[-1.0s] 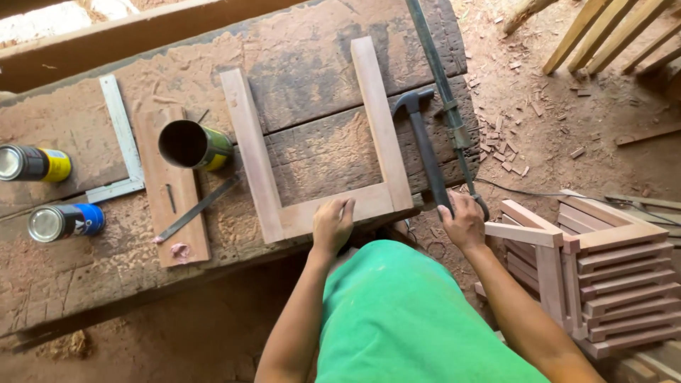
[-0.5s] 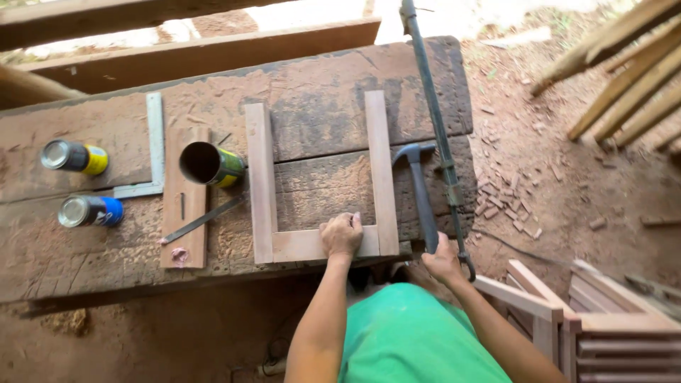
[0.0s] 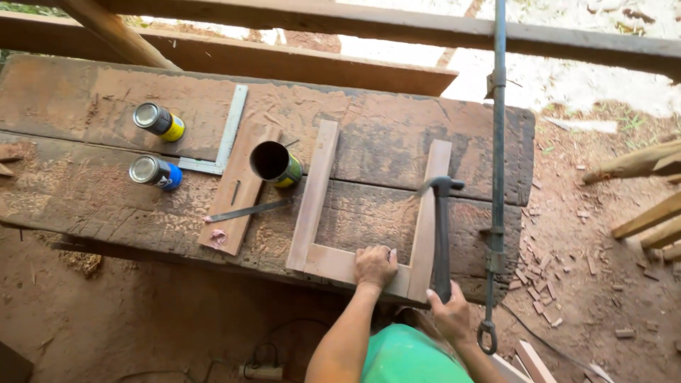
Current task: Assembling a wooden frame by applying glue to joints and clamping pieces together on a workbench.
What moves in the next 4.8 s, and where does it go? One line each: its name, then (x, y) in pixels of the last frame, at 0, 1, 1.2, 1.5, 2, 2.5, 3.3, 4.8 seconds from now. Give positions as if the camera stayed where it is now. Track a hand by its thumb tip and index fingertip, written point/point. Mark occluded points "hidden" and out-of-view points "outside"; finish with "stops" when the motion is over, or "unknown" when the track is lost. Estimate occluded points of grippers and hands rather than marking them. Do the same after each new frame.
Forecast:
claw hammer: (442, 234) (386, 172) stops
long metal bar clamp: (498, 170) (485, 171) (492, 165) (482, 138) (481, 131) (481, 125) (480, 173) (297, 304)
open green and yellow tin can: (276, 165) (276, 165) (276, 165) (276, 165) (269, 162) (291, 104) (290, 125) (290, 125)
left hand: (393, 250)/(387, 254) (389, 255)/(385, 257) (391, 250)/(386, 252) (368, 237)/(369, 244) (279, 175)/(271, 178) (289, 110)/(285, 112) (318, 315)/(310, 307) (343, 295)/(348, 298)
right hand: (432, 292)/(438, 281) (491, 222)/(515, 216) (487, 215)/(496, 216) (480, 205)/(492, 208) (480, 207)/(494, 209) (482, 207)/(494, 210) (475, 212)/(481, 218) (395, 328)/(397, 316)

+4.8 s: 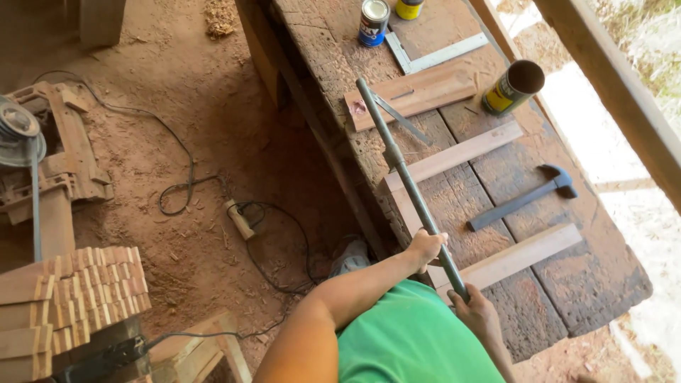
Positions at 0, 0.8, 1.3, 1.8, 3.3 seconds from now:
long metal bar clamp: (417, 200) (444, 219) (441, 241) (450, 260) (443, 262)
left hand: (445, 235)/(443, 241) (464, 238)/(461, 244) (467, 255)/(462, 250) (465, 258)/(461, 253) (449, 254)/(444, 245)
right hand: (451, 296)/(457, 292) (537, 364)/(548, 356) outside outside (459, 319)/(481, 312)

